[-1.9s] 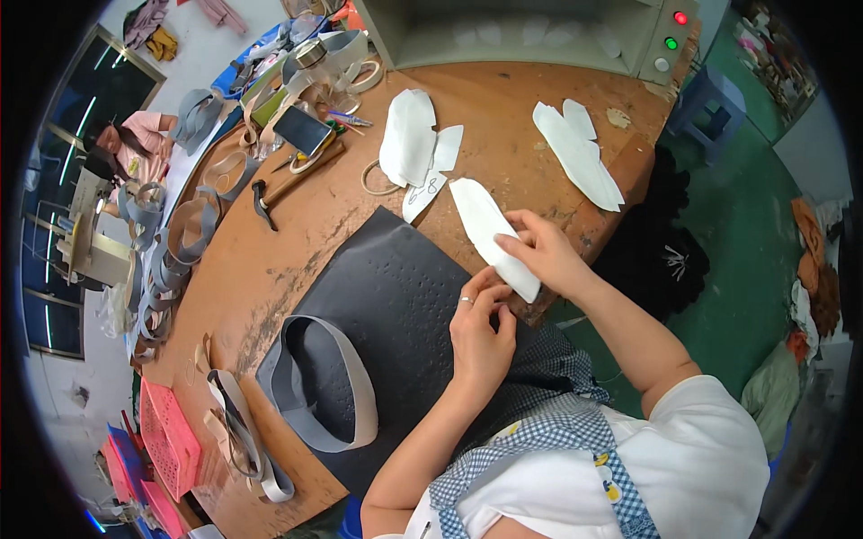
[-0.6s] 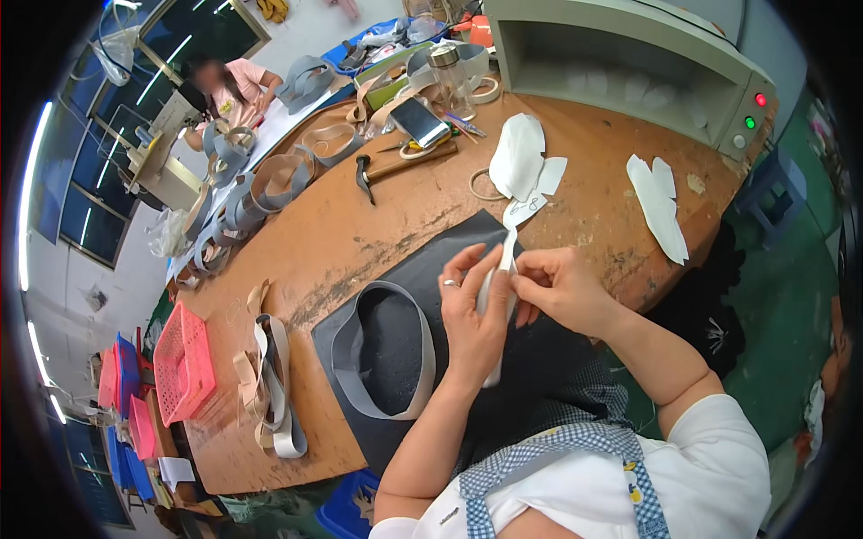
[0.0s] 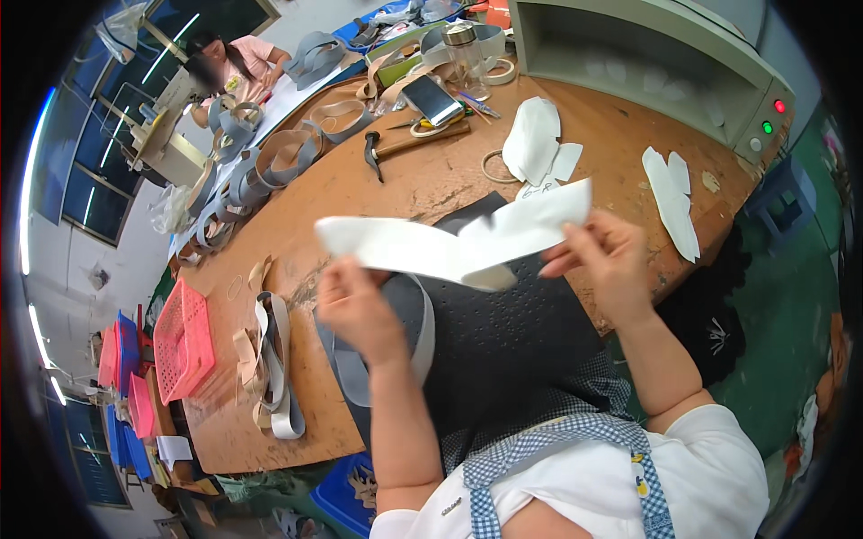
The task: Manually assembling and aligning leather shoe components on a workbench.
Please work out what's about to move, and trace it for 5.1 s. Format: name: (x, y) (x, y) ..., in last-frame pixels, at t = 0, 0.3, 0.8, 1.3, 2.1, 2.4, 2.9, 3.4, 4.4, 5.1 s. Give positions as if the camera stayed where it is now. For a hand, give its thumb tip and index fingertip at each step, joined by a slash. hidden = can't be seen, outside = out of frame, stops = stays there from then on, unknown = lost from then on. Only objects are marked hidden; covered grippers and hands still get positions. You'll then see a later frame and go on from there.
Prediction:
curled white shoe stiffener piece: (526, 225) (598, 197) (584, 188) stops
flat white notched shoe stiffener piece: (411, 249) (411, 282) (477, 242) (463, 257) (570, 230) (606, 241) (609, 235) stops
thin white shoe stiffener piece: (411, 249) (414, 281) (484, 238) (479, 253) (596, 46) (558, 37) (552, 47) (552, 47) hidden hidden
white notched heel stiffener piece: hidden hidden hidden hidden hidden hidden hidden hidden (525, 278) (474, 376)
left hand: (343, 258)/(357, 263) (326, 263)/(326, 255) (499, 278)/(500, 260) (422, 270)/(423, 264) (526, 244)/(527, 238) (580, 262)/(557, 231) (568, 259)/(572, 244) (572, 260)/(577, 249) (517, 287)/(516, 264) (457, 402)/(451, 390)
right hand: (569, 223)/(559, 235) (637, 186)/(647, 194) (519, 256)/(510, 256) (520, 262)/(508, 263) (598, 55)/(595, 57) (568, 49)/(563, 48) (615, 76)/(614, 74) (620, 74)/(618, 75) (522, 193)/(504, 200) (491, 324)/(474, 385)

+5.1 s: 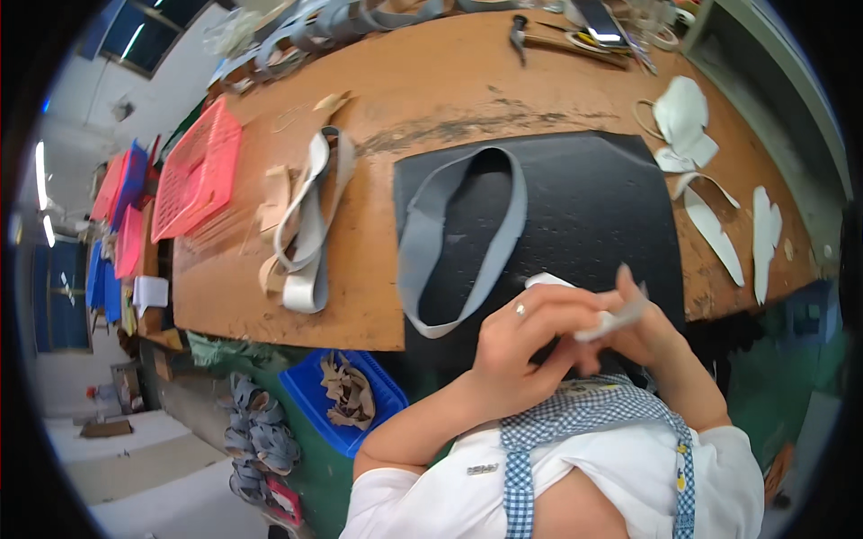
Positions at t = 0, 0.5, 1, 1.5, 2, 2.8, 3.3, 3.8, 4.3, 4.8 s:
white notched heel stiffener piece: (593, 310) (544, 336) (577, 284) (585, 249) (577, 239) (550, 239) (538, 234) (531, 237) (534, 250) (539, 252)
grey leather shoe upper loop: (461, 239) (461, 239) (461, 239) (496, 191) (510, 192) (507, 189) (501, 184) (495, 184) (495, 192) (501, 196)
left hand: (572, 333)/(589, 318) (531, 362)/(541, 346) (429, 344)/(441, 290) (532, 254)/(541, 237) (536, 249)/(550, 235) (531, 266)/(531, 244) (518, 271)/(519, 245) (521, 266)/(520, 241) (533, 276)/(525, 238) (528, 282)/(523, 250)
right hand: (619, 261)/(573, 319) (576, 270)/(563, 267) (577, 288)/(561, 269) (578, 268)/(577, 226) (572, 248)/(572, 216) (557, 235)/(558, 234) (549, 239)/(547, 227) (543, 242)/(542, 225) (543, 230)/(547, 202) (544, 209)/(554, 173)

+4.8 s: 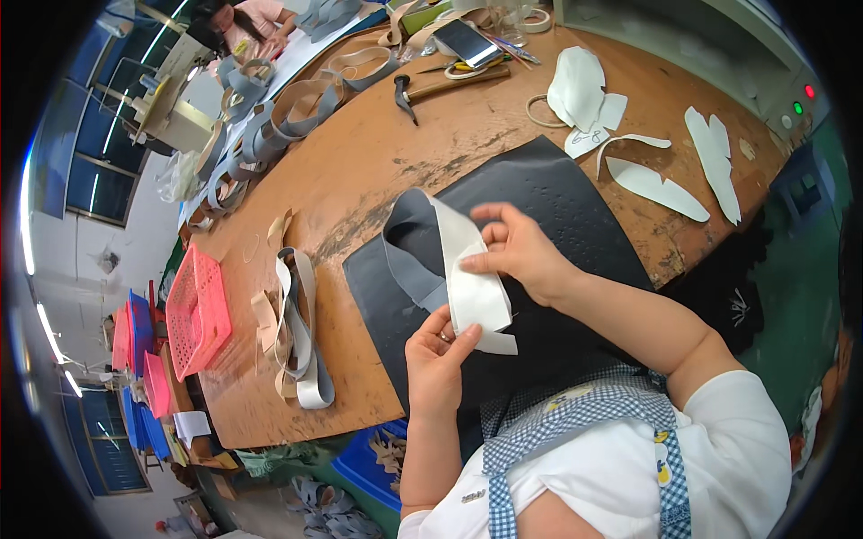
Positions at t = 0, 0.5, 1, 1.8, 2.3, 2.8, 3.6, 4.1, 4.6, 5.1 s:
white notched heel stiffener piece: (479, 296) (449, 346) (481, 315) (473, 296) (483, 305) (498, 310) (476, 296) (460, 294) (457, 287) (458, 284)
grey leather shoe upper loop: (436, 259) (423, 278) (464, 256) (479, 249) (483, 250) (490, 254) (455, 251) (436, 265) (433, 266) (435, 256)
left hand: (475, 328)/(465, 300) (440, 345)/(441, 312) (447, 314)/(455, 321) (477, 297)/(459, 278) (470, 283)/(463, 277) (482, 284)/(472, 272) (434, 280)/(451, 265) (393, 272)/(418, 265) (462, 301)/(462, 280) (464, 296)/(448, 282)
right hand: (464, 260)/(471, 219) (482, 297)/(446, 253) (518, 326)/(488, 290) (497, 325)/(487, 306) (503, 316)/(489, 312) (513, 325)/(495, 315) (499, 307)/(510, 304) (480, 286)/(491, 292) (469, 272)/(479, 282) (464, 268)/(480, 286)

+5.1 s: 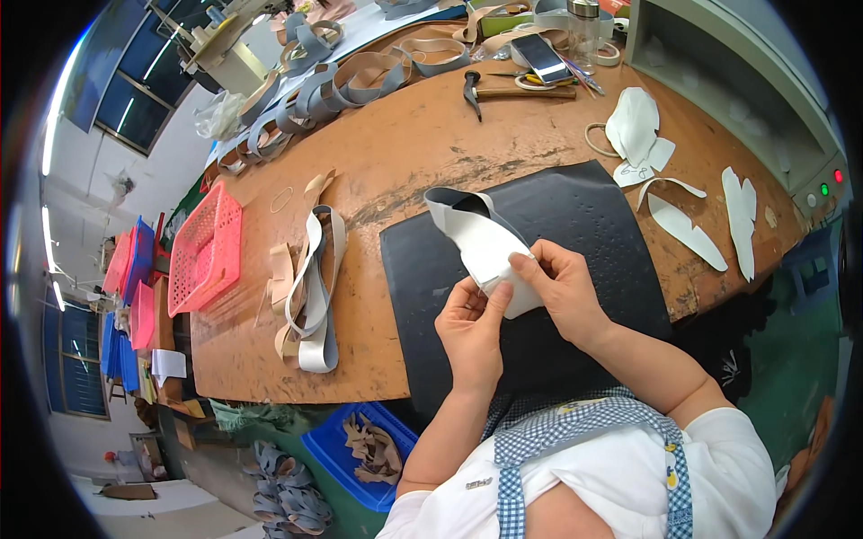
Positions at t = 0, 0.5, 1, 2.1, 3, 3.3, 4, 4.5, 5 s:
white notched heel stiffener piece: (502, 272) (501, 291) (489, 292) (435, 252) hidden hidden hidden hidden hidden
grey leather shoe upper loop: (481, 243) (501, 240) (473, 261) (434, 212) (492, 242) (492, 242) (492, 242) (492, 242) (497, 220)
beige leather lining strip: (282, 274) (282, 274) (282, 274) (282, 274) (289, 268) (256, 203) (499, 320) (581, 301) (605, 358)
left hand: (504, 284)/(490, 269) (479, 279)/(489, 271) (450, 272)/(459, 263) (377, 265)/(344, 226) (289, 290)/(280, 292) (248, 219)/(243, 211) (461, 285)/(440, 259) (542, 211)/(529, 156) (498, 278)/(491, 263)
right hand: (513, 257)/(522, 278) (505, 271)/(514, 288) (508, 305)/(508, 310) (532, 149)/(514, 139) (532, 146)/(503, 128) (487, 142)/(456, 110) (525, 352)/(496, 330) (627, 326)/(631, 356) (644, 380)/(616, 365)

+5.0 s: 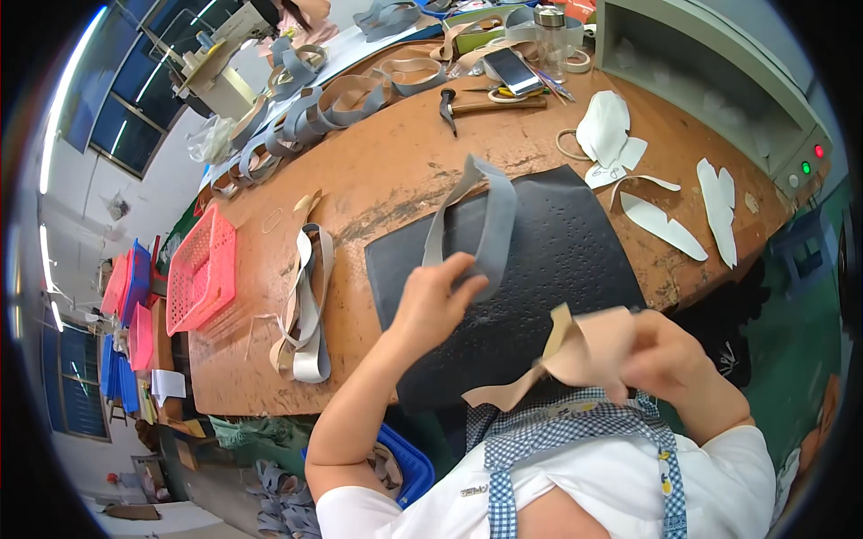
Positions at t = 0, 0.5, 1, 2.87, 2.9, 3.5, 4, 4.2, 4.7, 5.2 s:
grey leather shoe upper loop: (472, 226) (465, 273) (460, 281) (459, 277) (458, 278) (462, 285) (461, 298) (462, 300) (465, 309) (462, 310)
beige leather lining strip: (583, 350) (461, 270) (455, 282) (454, 296) (453, 297) (454, 303) (446, 313) (444, 315) stops
left hand: (477, 282)/(470, 268) (465, 322)/(458, 305) (459, 324)/(449, 302) (480, 332)/(472, 318) (478, 330)/(472, 317) (472, 325)/(469, 318) (479, 330)/(478, 323) (481, 332)/(482, 329) (482, 332)/(483, 327) (480, 336)/(481, 334)
right hand: (621, 368)/(592, 356) (492, 285)/(471, 274) (496, 314)/(480, 301) (488, 291)/(479, 273) (488, 291)/(480, 273) (483, 293)/(479, 278) (487, 285)/(481, 274) (491, 294)/(483, 277) (486, 311)/(479, 291) (492, 287)/(488, 267)

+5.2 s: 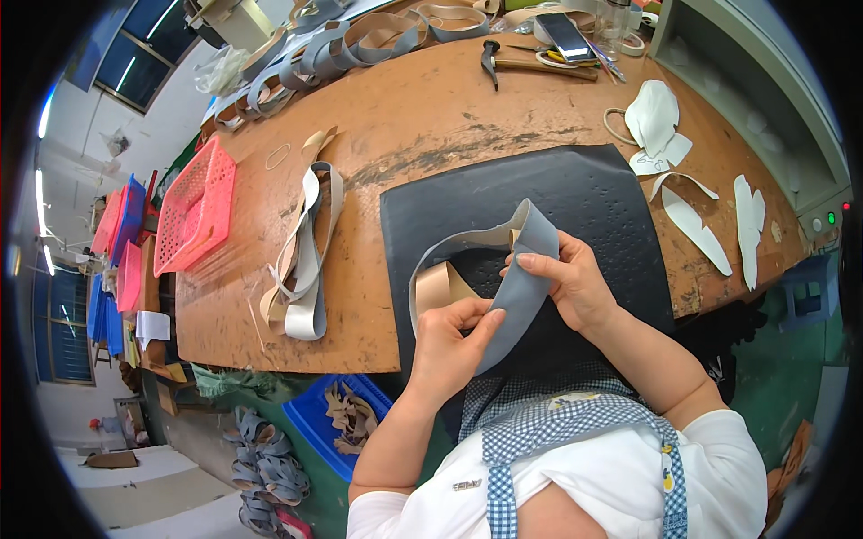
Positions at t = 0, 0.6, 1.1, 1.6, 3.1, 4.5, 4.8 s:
grey leather shoe upper loop: (488, 283) (426, 223) (489, 219) (481, 243) (461, 255) (476, 263) (476, 265)
beige leather lining strip: (456, 286) (442, 240) (517, 214) (501, 229) (494, 256) stops
left hand: (502, 313)/(501, 310) (455, 300)/(454, 285) (444, 279)/(447, 261) (432, 269)/(460, 253) (470, 309)/(459, 288) (461, 292)/(456, 288) (453, 288)/(449, 288)
right hand: (524, 262)/(519, 237) (529, 199)/(521, 145) (512, 300)/(520, 273) (515, 323)/(524, 302) (499, 327)/(514, 315) (507, 315)/(517, 315) (508, 320)/(518, 318)

